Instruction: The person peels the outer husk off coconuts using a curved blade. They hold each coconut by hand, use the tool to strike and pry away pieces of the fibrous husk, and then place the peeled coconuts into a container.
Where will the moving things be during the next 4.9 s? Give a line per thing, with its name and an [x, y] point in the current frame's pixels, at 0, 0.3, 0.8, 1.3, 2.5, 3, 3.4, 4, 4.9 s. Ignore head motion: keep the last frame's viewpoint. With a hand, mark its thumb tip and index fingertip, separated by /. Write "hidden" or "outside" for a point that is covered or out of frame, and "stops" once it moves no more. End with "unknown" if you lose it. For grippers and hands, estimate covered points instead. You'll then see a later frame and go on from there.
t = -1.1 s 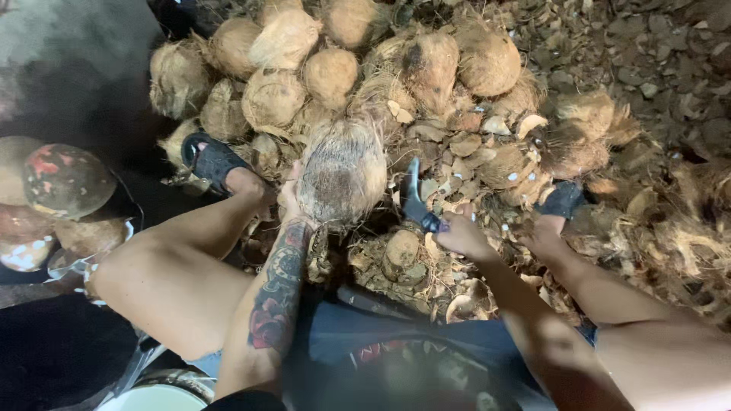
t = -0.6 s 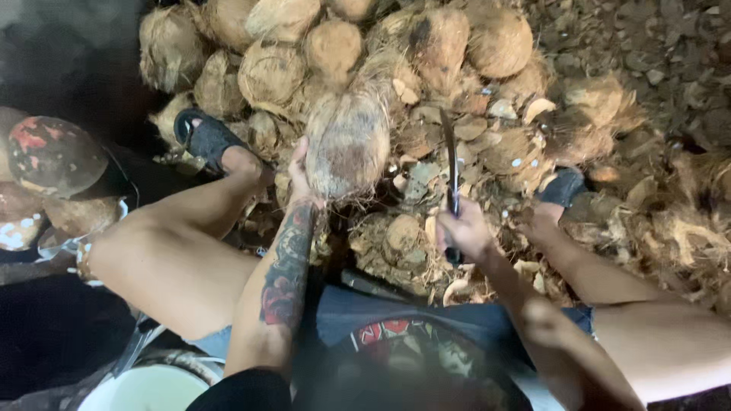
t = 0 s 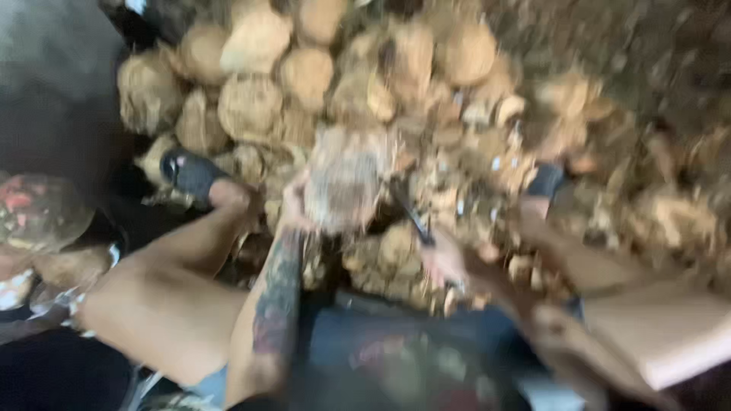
fibrous greyish-brown coconut: [346, 179] [365, 164] [352, 166] [348, 180] [371, 205] [382, 224] [399, 216] [408, 253] [407, 207]
curved blade with dark handle: [416, 221] [411, 208] [441, 194] [423, 226] [445, 234] stops
strip of fibrous coconut husk: hidden hidden hidden hidden hidden [415, 197] [481, 156] [484, 153] [626, 187]
left hand: [316, 169]/[337, 171] [323, 127]/[348, 129] [320, 152]/[336, 153] [309, 152]/[338, 150] [335, 176]/[351, 168] [352, 175]/[384, 174] [379, 217]/[399, 171] [410, 224]/[428, 177] [377, 176]/[400, 181]
right hand: [428, 258]/[434, 271] [399, 222]/[402, 240] [427, 232]/[433, 242] [419, 240]/[422, 241] [412, 200]/[420, 180] [393, 209]/[409, 185] [454, 157]/[469, 151] [479, 127]/[485, 120] outside

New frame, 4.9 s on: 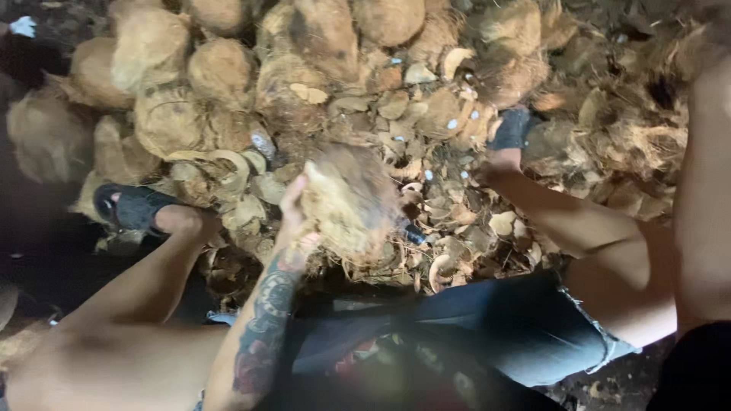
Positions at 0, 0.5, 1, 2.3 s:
fibrous greyish-brown coconut: [348, 202] [297, 147] [321, 160] [288, 179]
curved blade with dark handle: [408, 229] [408, 229] [408, 229] [374, 180]
strip of fibrous coconut husk: [568, 132] [647, 124] stops
left hand: [304, 178]/[334, 174] [247, 164]/[273, 130] [261, 187]/[288, 165] [252, 171]/[280, 165]
right hand: [712, 57]/[714, 58] [501, 124]/[504, 122] [326, 125]/[331, 73] [384, 196]/[384, 202]

